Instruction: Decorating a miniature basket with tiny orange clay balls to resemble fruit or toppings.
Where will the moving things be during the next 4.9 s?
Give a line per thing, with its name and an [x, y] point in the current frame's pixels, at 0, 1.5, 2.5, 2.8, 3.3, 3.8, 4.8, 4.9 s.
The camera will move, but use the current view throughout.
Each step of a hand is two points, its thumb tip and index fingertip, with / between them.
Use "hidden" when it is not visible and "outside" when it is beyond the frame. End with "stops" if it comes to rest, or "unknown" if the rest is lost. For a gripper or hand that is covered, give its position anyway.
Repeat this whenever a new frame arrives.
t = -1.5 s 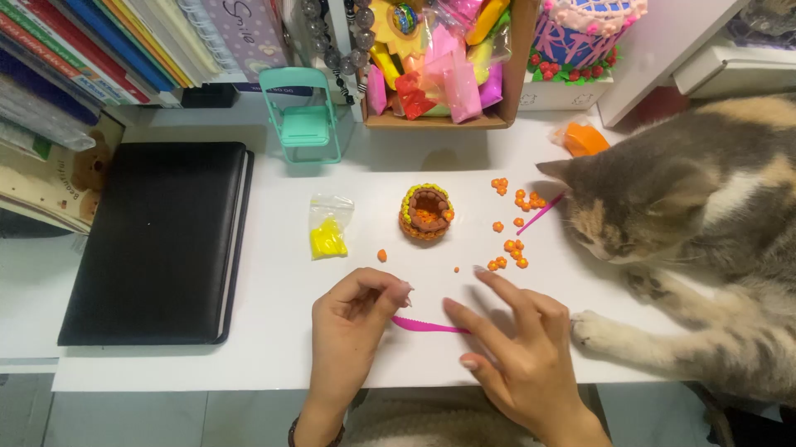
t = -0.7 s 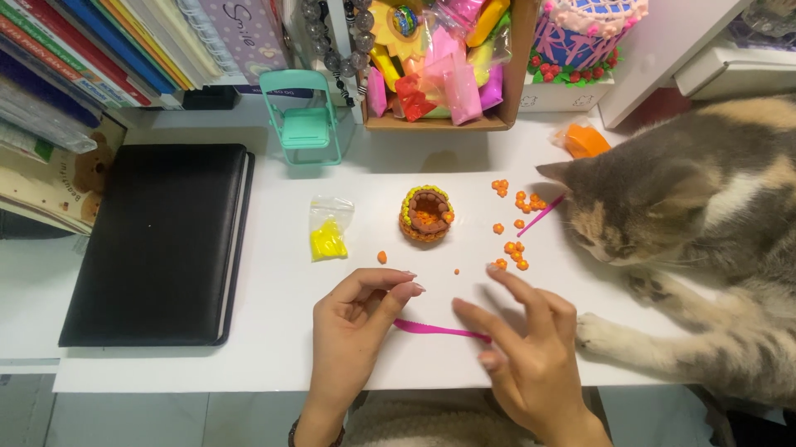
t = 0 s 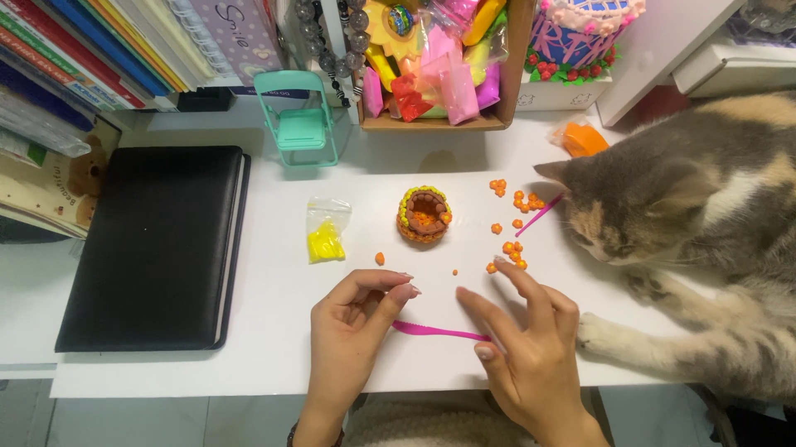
left hand: [407, 291]/[407, 281] [421, 290]/[424, 292] [409, 292]/[425, 303] [411, 291]/[423, 313] [426, 309]/[431, 315] [416, 302]/[423, 307] [417, 289]/[420, 286] [415, 286]/[422, 276]
right hand: [482, 348]/[463, 294] [484, 290]/[471, 275] [423, 307]/[422, 294] [418, 306]/[419, 300] [439, 314]/[432, 309] [443, 312]/[451, 293] [453, 352]/[437, 305] [448, 353]/[434, 298]

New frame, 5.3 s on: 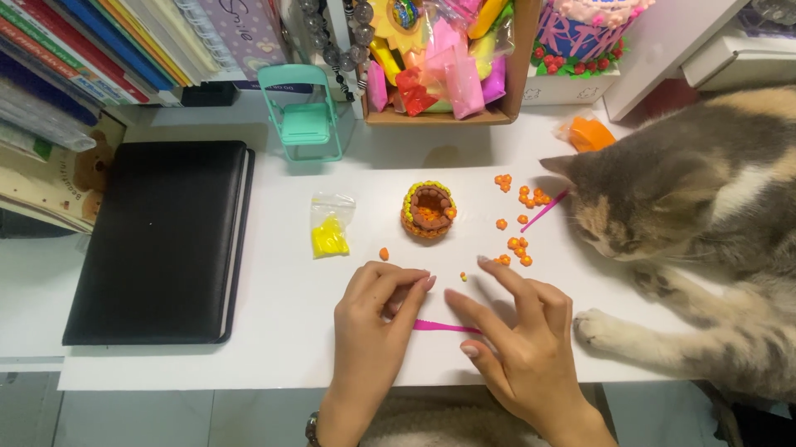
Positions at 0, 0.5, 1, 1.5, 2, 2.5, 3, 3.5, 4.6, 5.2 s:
left hand: [426, 285]/[431, 280] [420, 281]/[430, 276] [407, 275]/[422, 271] [456, 297]/[446, 266] [464, 306]/[460, 275] [439, 297]/[452, 265] [413, 294]/[419, 269] [394, 286]/[400, 257] [389, 284]/[393, 254] [388, 284]/[394, 256]
right hand: [466, 345]/[449, 296] [468, 348]/[451, 296] [499, 350]/[464, 291] [522, 317]/[475, 275] [519, 322]/[471, 277] [479, 303]/[462, 285] [467, 298]/[466, 294] [440, 300]/[435, 276] [430, 317]/[426, 287] [441, 319]/[434, 298]

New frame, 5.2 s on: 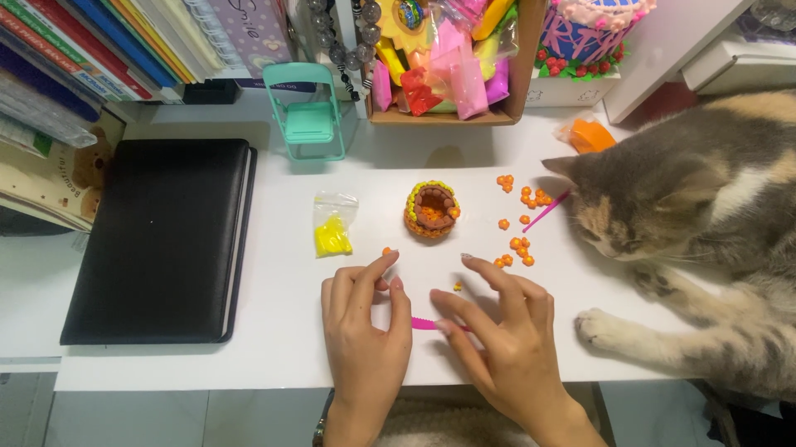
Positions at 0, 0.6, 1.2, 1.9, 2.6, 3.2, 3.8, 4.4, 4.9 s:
small plastic bag of yellow clay: [335, 228] [335, 228] [335, 228] [335, 228] [342, 219] [353, 249] [464, 351] [479, 364] [508, 380]
left hand: [390, 283]/[397, 255] [422, 308]/[444, 276] [431, 315]/[457, 281] [421, 307]/[442, 272] [373, 209]/[309, 174] [393, 254]/[315, 189] [529, 416]/[460, 299] [542, 420]/[496, 321] [535, 403]/[537, 348]
right hand: [444, 317]/[436, 296] [516, 304]/[471, 278] [505, 302]/[467, 275] [471, 298]/[470, 285] [469, 325]/[477, 303] [506, 336]/[496, 316] [518, 377]/[499, 367] [527, 382]/[517, 383] [520, 378]/[514, 379]

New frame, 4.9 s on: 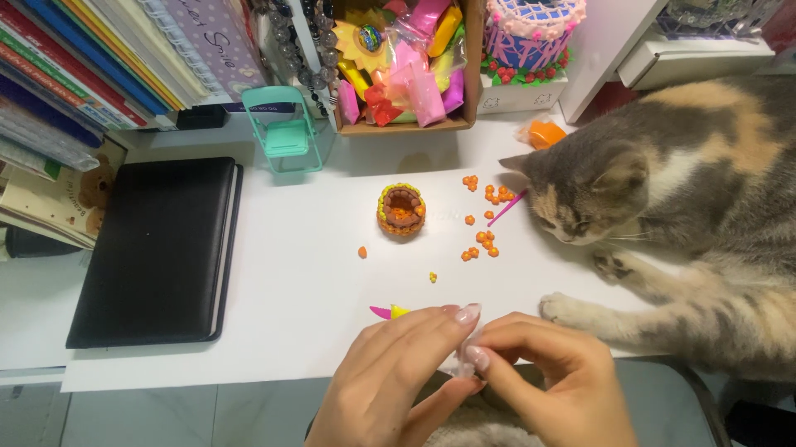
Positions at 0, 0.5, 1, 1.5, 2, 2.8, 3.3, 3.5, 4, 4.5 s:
small plastic bag of yellow clay: [458, 358] [421, 341] [420, 335] [427, 313] [438, 314] [450, 331] [453, 344] [447, 351] [464, 352] [461, 343]
left hand: [474, 372]/[463, 317] [425, 382]/[420, 405] [418, 357]/[416, 397] [465, 360]/[454, 375] [473, 366]/[466, 369] [431, 345]/[442, 299] [428, 369]/[446, 315] [448, 383]/[446, 328] [437, 344]/[447, 327] [434, 342]/[438, 319]
right hand: [470, 356]/[465, 357] [424, 378]/[429, 388] [448, 352]/[448, 352] [465, 354]/[441, 319] [466, 352]/[458, 317] [450, 354]/[457, 324] [455, 355]/[464, 324] [456, 348]/[461, 333] [494, 361]/[500, 341] [501, 390]/[539, 265]

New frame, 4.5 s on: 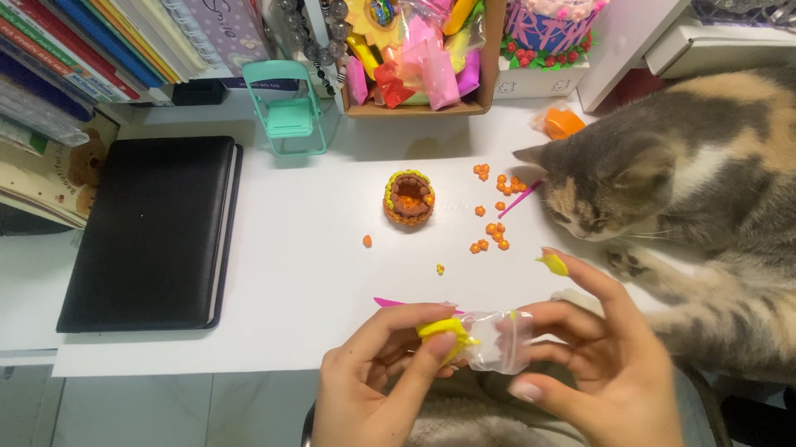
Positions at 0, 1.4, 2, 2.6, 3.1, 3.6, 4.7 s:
small plastic bag of yellow clay: [476, 341] [443, 374] [453, 387] [441, 401] [276, 244] [281, 224] [281, 224]
small lump of yellow clay: [555, 263] [527, 290] [533, 296] [513, 322] [456, 316] [400, 311] [437, 285]
left hand: [449, 340]/[452, 315] [490, 382]/[477, 370] [479, 384]/[464, 396] [461, 389]/[448, 398] [253, 222]/[261, 223] [298, 248]/[301, 220] [438, 344]/[425, 258]
right hand: [516, 391]/[559, 262] [490, 394]/[521, 284] [489, 395]/[525, 290] [477, 404]/[499, 319] [325, 371]/[342, 278] [496, 333]/[407, 315] [497, 376]/[445, 280]

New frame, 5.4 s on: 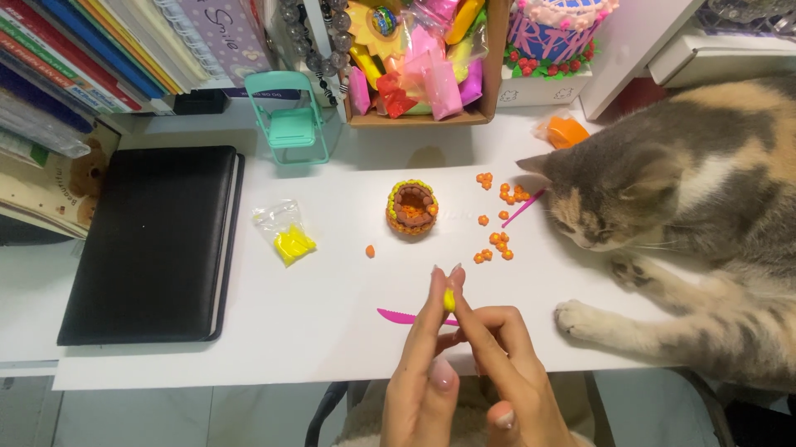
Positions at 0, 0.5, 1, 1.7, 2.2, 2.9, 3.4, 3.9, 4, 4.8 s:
small lump of yellow clay: [449, 299] [461, 303] [454, 311] [445, 314] [442, 309] [454, 322] [460, 328] [459, 329] [459, 331] [470, 339]
left hand: [446, 365]/[438, 271] [473, 370]/[454, 279] [459, 362]/[445, 277] [444, 326]/[441, 316] [442, 322]/[439, 300] [458, 326]/[463, 317] [467, 332]/[472, 324] [466, 334]/[471, 325] [468, 334]/[470, 328] [472, 345]/[478, 335]
right hand: [511, 417]/[454, 291] [496, 425]/[462, 283] [494, 435]/[463, 299] [512, 438]/[460, 307] [514, 444]/[456, 314] [496, 354]/[489, 341] [500, 355]/[501, 353] [497, 358]/[500, 360] [499, 361]/[501, 358] [505, 368]/[508, 364]

